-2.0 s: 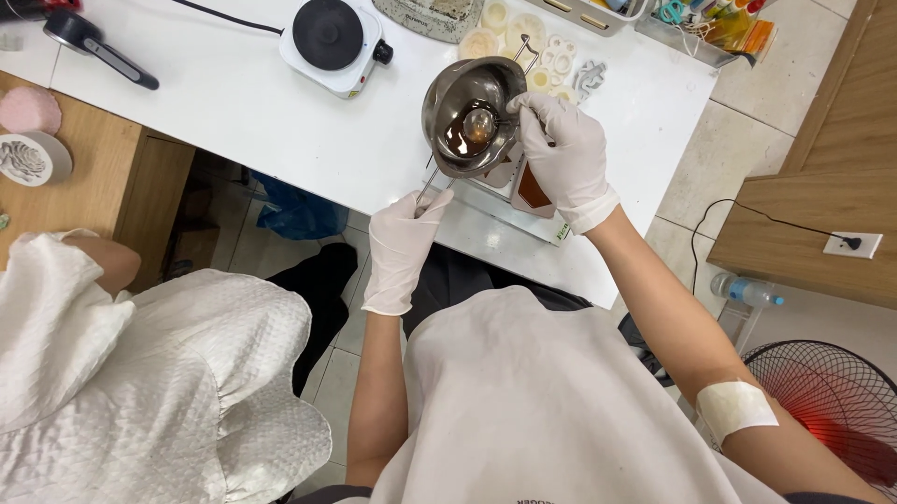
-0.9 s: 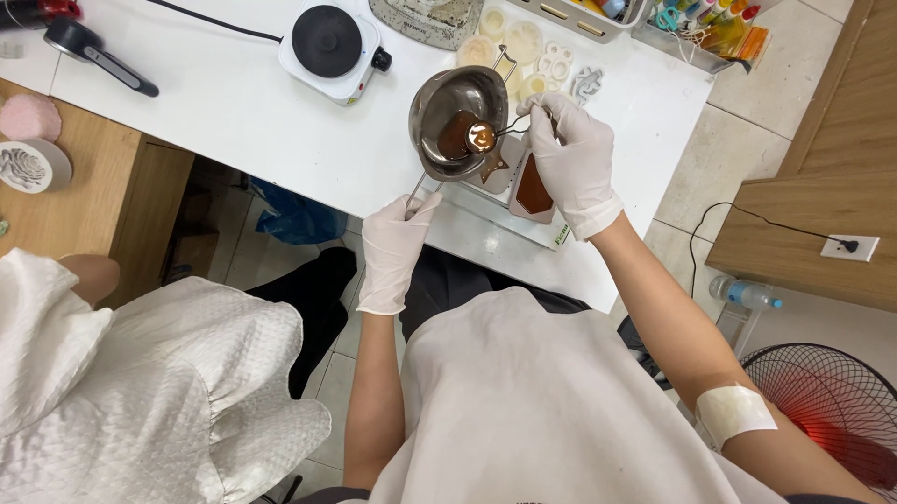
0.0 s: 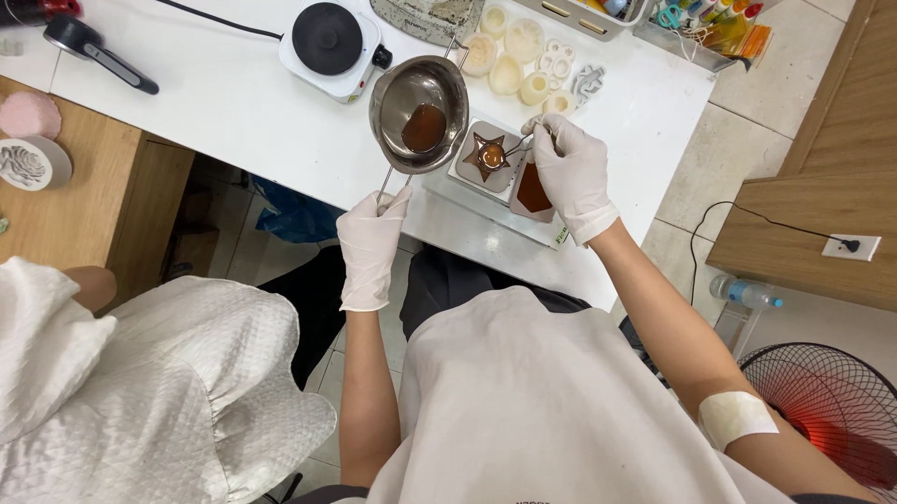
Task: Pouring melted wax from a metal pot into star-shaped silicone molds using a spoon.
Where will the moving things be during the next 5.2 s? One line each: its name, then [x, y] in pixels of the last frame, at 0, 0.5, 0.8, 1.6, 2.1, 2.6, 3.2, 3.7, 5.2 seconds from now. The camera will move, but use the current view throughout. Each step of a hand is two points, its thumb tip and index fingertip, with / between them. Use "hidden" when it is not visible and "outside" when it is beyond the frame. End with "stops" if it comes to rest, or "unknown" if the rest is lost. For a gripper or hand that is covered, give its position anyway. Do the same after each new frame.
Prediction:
stainless steel melting pot: [419, 115] [419, 114] [419, 114] [419, 115] [426, 115] [461, 117] [468, 117] stops
small metal spoon: [512, 150] [507, 152] [507, 153] [510, 154] [510, 148] [485, 115] [487, 118] [482, 106] [494, 124]
left hand: [408, 192]/[398, 210] [407, 191]/[397, 209] [407, 191]/[396, 209] [407, 192]/[399, 208] [412, 193]/[403, 209] [439, 195]/[425, 206] stops
right hand: [536, 128]/[526, 132] [533, 121]/[523, 129] [534, 118]/[522, 129] [541, 122]/[529, 129] [558, 104]/[542, 114] [526, 95]/[512, 91] [514, 114]/[505, 105] [513, 130]/[500, 120] [520, 108]/[513, 102]

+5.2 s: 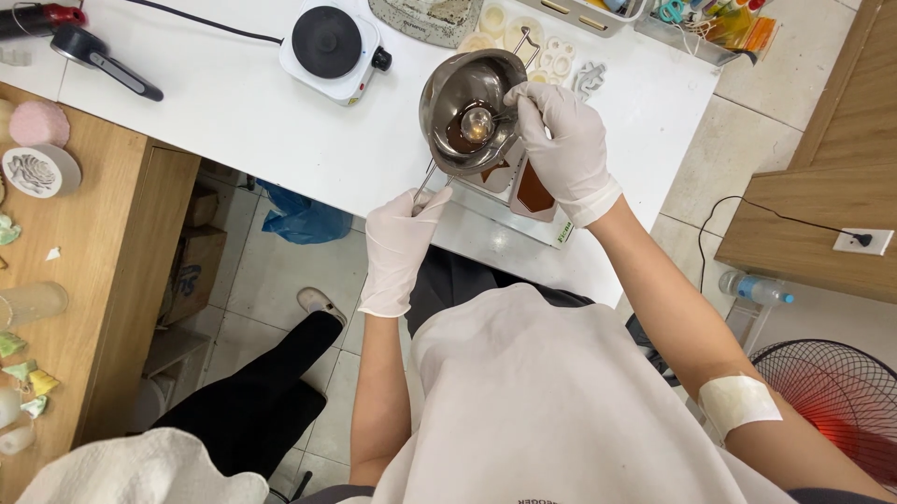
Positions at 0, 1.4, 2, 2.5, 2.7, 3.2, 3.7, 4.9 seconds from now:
stainless steel melting pot: [471, 112] [481, 107] [494, 95] [514, 83] [523, 85] [527, 84] [528, 85] [538, 93]
small metal spoon: [496, 120] [502, 96] [540, 59] [563, 73] [572, 83] [580, 69] [572, 74] [552, 104]
left hand: [447, 194]/[435, 204] [451, 193]/[438, 205] [452, 180]/[437, 190] [454, 158]/[435, 168] [456, 158]/[437, 165] [457, 154]/[436, 163] [457, 159]/[439, 166] [468, 168]/[443, 174]
right hand: [522, 103]/[514, 98] [532, 129]/[518, 116] [579, 86]/[571, 69] [606, 84]/[598, 70] [620, 86]/[618, 75] [623, 82]/[611, 71] [625, 72]/[615, 62] [588, 86]/[581, 80]

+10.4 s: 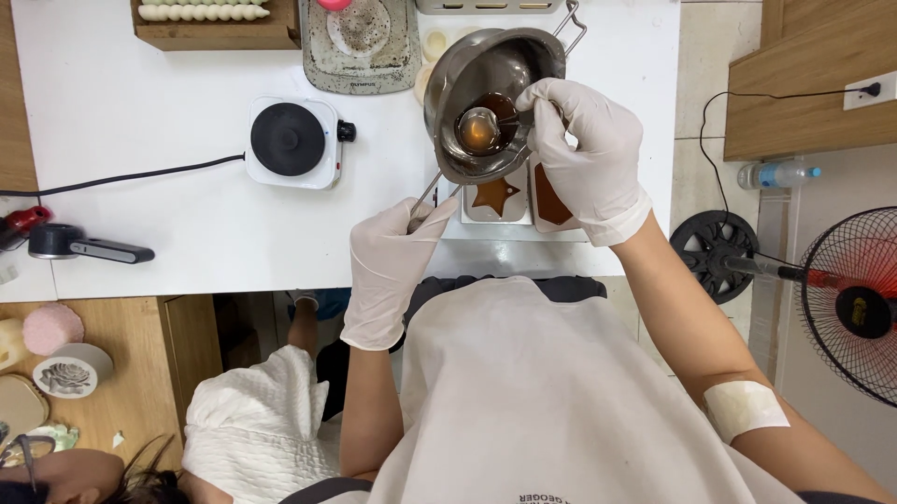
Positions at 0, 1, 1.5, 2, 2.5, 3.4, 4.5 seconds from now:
stainless steel melting pot: [492, 105] [483, 116] [451, 129] [419, 127] [412, 126] [405, 131] [400, 140]
small metal spoon: [500, 123] [507, 128] [508, 146] [508, 172] [503, 168] [500, 162] [500, 160]
left hand: [452, 207]/[434, 219] [450, 212]/[432, 227] [429, 214]/[416, 229] [406, 210]/[394, 226] [401, 211]/[391, 229] [401, 219]/[394, 237] [406, 226]/[404, 244]
right hand: [543, 99]/[530, 95] [548, 97]/[537, 93] [548, 122]/[537, 119] [541, 151]/[530, 151] [524, 138]/[514, 142] [511, 101]/[504, 118] [527, 121]/[516, 130]

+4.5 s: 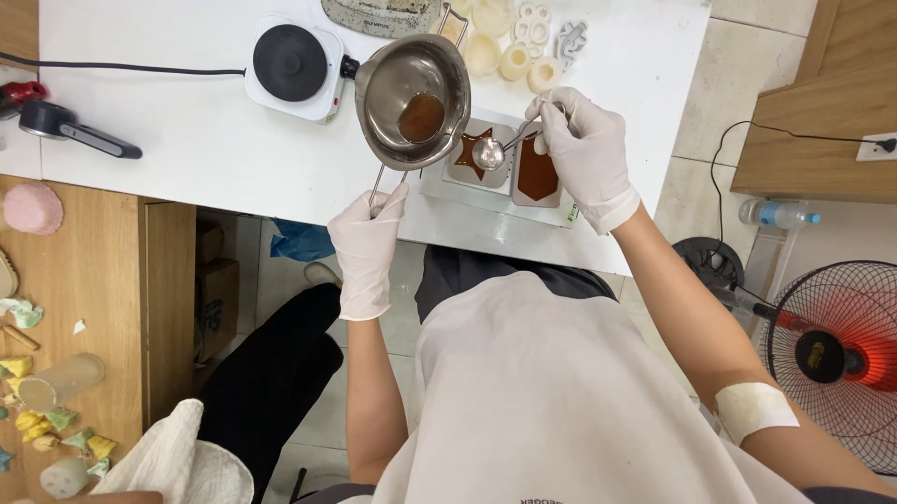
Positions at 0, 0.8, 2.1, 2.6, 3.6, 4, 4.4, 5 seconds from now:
stainless steel melting pot: [413, 102] [457, 90] [476, 86] [480, 84] stops
small metal spoon: [509, 143] [482, 100] [502, 103] stops
left hand: [403, 190]/[397, 208] [437, 187]/[425, 204] [451, 186]/[435, 204] stops
right hand: [544, 108]/[531, 116] [526, 93]/[514, 83] [543, 72]/[531, 72] stops

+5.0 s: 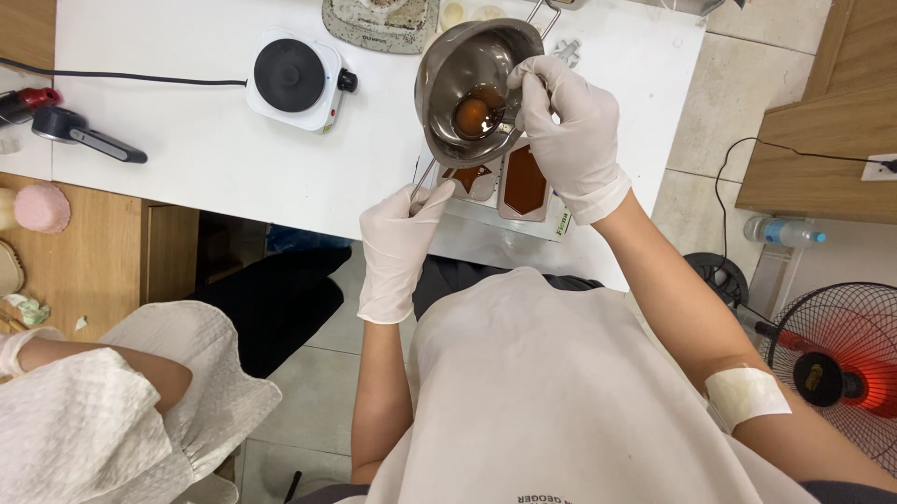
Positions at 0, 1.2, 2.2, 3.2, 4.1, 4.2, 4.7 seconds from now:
stainless steel melting pot: [478, 92] [422, 103] [383, 94] [388, 90] [465, 90] stops
small metal spoon: [495, 111] [488, 132] [476, 135] [482, 140] [483, 102] [483, 106] [475, 106]
left hand: [450, 189]/[434, 207] [412, 190]/[403, 208] [383, 183]/[377, 203] [386, 180]/[379, 202] [444, 183]/[430, 201] stops
right hand: [528, 79]/[515, 80] [519, 104]/[512, 103] [495, 129]/[490, 124] [508, 142]/[500, 135] [511, 79]/[501, 75] [507, 81]/[497, 77] [498, 84]/[494, 75]

